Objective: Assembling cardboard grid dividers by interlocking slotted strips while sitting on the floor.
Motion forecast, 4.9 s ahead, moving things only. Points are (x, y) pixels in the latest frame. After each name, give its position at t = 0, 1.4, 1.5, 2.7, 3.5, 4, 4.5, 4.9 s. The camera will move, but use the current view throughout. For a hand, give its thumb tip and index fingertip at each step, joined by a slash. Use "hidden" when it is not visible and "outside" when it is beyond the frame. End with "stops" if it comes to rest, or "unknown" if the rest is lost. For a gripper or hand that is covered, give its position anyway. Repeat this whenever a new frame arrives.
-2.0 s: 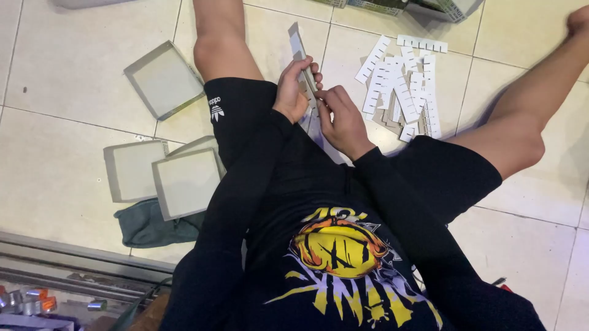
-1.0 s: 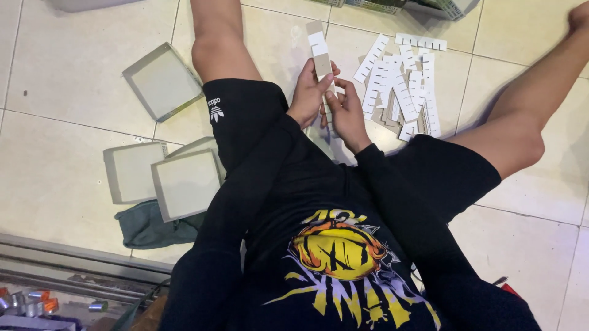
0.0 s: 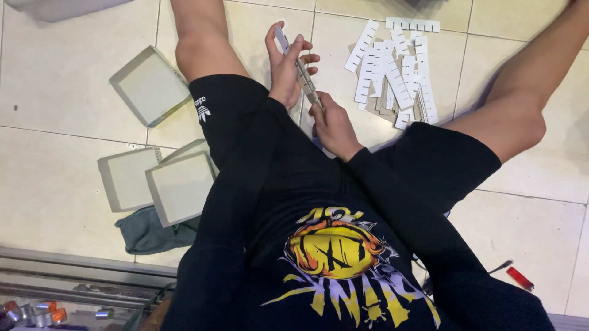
cardboard grid divider assembly: (299, 68) (315, 76) (315, 73) (322, 84) stops
left hand: (300, 36)/(285, 23) (325, 60)/(304, 32) (325, 61)/(312, 37) (302, 56)/(314, 46) (305, 69)/(311, 48) (308, 77)/(311, 52) (309, 79)/(303, 50) (306, 86)/(303, 53)
right hand: (316, 105)/(310, 99) (329, 107)/(328, 105) (329, 106)/(327, 104) (332, 122)/(340, 111) (347, 123)/(343, 110) (350, 112)/(347, 88) (370, 99)/(363, 80) (370, 54)/(355, 43)

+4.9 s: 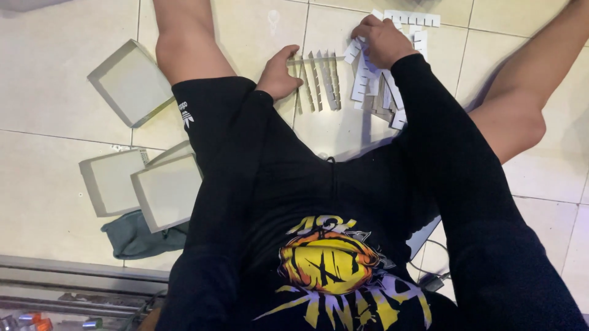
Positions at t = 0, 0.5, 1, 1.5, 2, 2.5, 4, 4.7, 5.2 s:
white slotted cardboard strip: (356, 46) (362, 49) (370, 49) (378, 53) (384, 38) (322, 53) (313, 59) stops
left hand: (301, 82)/(297, 47) (303, 86)/(296, 45) (295, 61)/(289, 37) (292, 49)/(293, 40) (293, 41)/(297, 30) (311, 57)/(314, 50) (291, 66)/(294, 64) (292, 65)/(295, 63) (285, 68)/(293, 69)
right hand: (368, 49)/(352, 37) (369, 54)/(374, 46) (388, 47)/(389, 46) (392, 60)/(387, 46) (392, 54)/(395, 38) (341, 54)/(339, 49) (339, 57)/(333, 53) (338, 58)/(332, 55) (337, 61)/(331, 59)

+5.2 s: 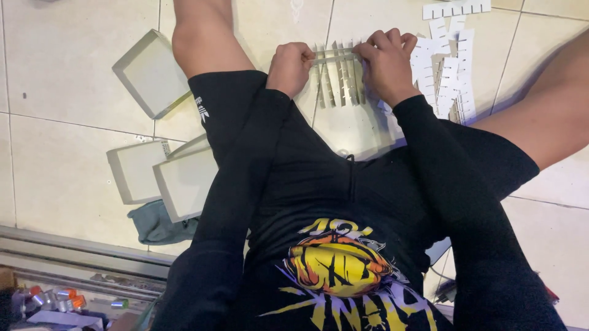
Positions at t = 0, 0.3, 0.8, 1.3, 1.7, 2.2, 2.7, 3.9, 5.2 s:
white slotted cardboard strip: (335, 58) (334, 59) (334, 59) (334, 61) (333, 63) (334, 63) (337, 62) (349, 61) (346, 62)
left hand: (305, 61)/(313, 62) (310, 61)/(312, 64) (310, 63)/(313, 64) (308, 62)/(313, 66) (308, 62)/(314, 65) (305, 65)/(311, 69) (312, 65)/(315, 64) (337, 63)/(341, 61) (339, 63)/(342, 62)
right hand: (360, 53)/(355, 51) (362, 52)/(357, 50) (367, 56)/(358, 46) (339, 80)/(348, 83) (335, 82)/(343, 84) (343, 75)/(351, 75) (350, 78)/(358, 79) (349, 79)/(357, 83) (363, 83)/(365, 87)

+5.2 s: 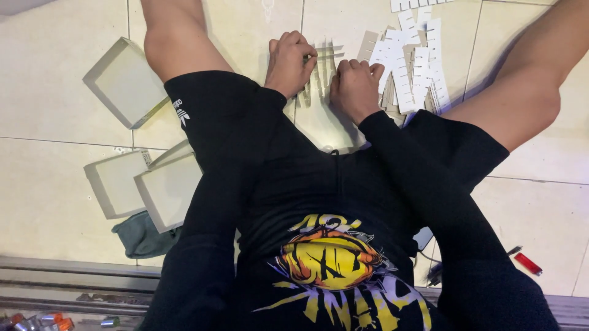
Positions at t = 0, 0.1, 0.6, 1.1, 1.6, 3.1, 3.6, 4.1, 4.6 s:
white slotted cardboard strip: (401, 82) (401, 82) (401, 82) (402, 84) (404, 84) (376, 74) (382, 71) (332, 85) (311, 65)
left hand: (314, 58)/(317, 57) (314, 57)/(317, 57) (314, 60)/(317, 58) (288, 68)/(278, 77) (300, 84)/(282, 91) unknown
right hand: (339, 76)/(342, 80) (337, 76)/(340, 82) (336, 66)/(344, 70) (395, 76)/(412, 64) (417, 85)/(414, 72) (373, 81)/(383, 72) (393, 79)/(398, 73) (343, 83)/(334, 74) (336, 61)/(333, 60)

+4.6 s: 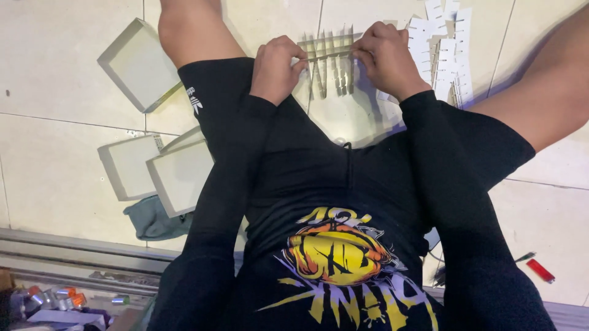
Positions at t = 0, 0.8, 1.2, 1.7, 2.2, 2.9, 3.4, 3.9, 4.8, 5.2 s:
left hand: (305, 61)/(306, 59) (299, 60)/(301, 63) (298, 60)/(300, 63) (299, 60)/(302, 64) (299, 59)/(302, 67) (302, 62)/(306, 64) (300, 61)/(306, 63) (295, 63)/(304, 68) (315, 74)/(322, 76) (311, 73)/(318, 78)
right hand: (356, 53)/(352, 51) (357, 51)/(352, 47) (356, 52)/(351, 48) (359, 53)/(353, 49) (360, 52)/(354, 47) (323, 91)/(321, 85) (330, 88)/(337, 89) (320, 94)/(329, 90) (329, 85)/(337, 87) (326, 86)/(336, 88)

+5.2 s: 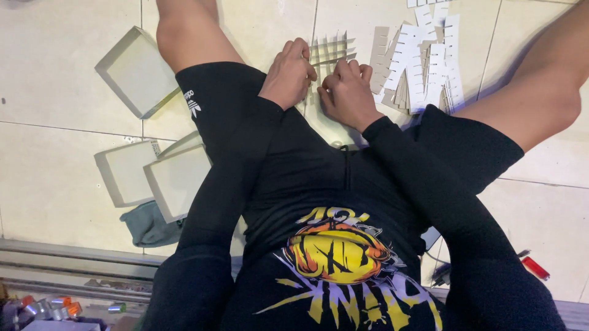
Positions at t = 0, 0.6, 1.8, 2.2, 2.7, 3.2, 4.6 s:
white slotted cardboard strip: (330, 61) (330, 61) (330, 61) (331, 61) (333, 63) (330, 63) (316, 64)
left hand: (306, 76)/(313, 80) (315, 77)/(323, 76) (313, 83)/(329, 78) (313, 85)/(328, 81) (312, 84)/(327, 81) (314, 84)/(325, 78) (292, 61)/(299, 64)
right hand: (321, 88)/(331, 90) (338, 86)/(344, 84) (346, 79)/(355, 90) (344, 81)/(352, 87) (356, 61)/(349, 60) (356, 64)/(350, 64) (336, 68)/(325, 57)

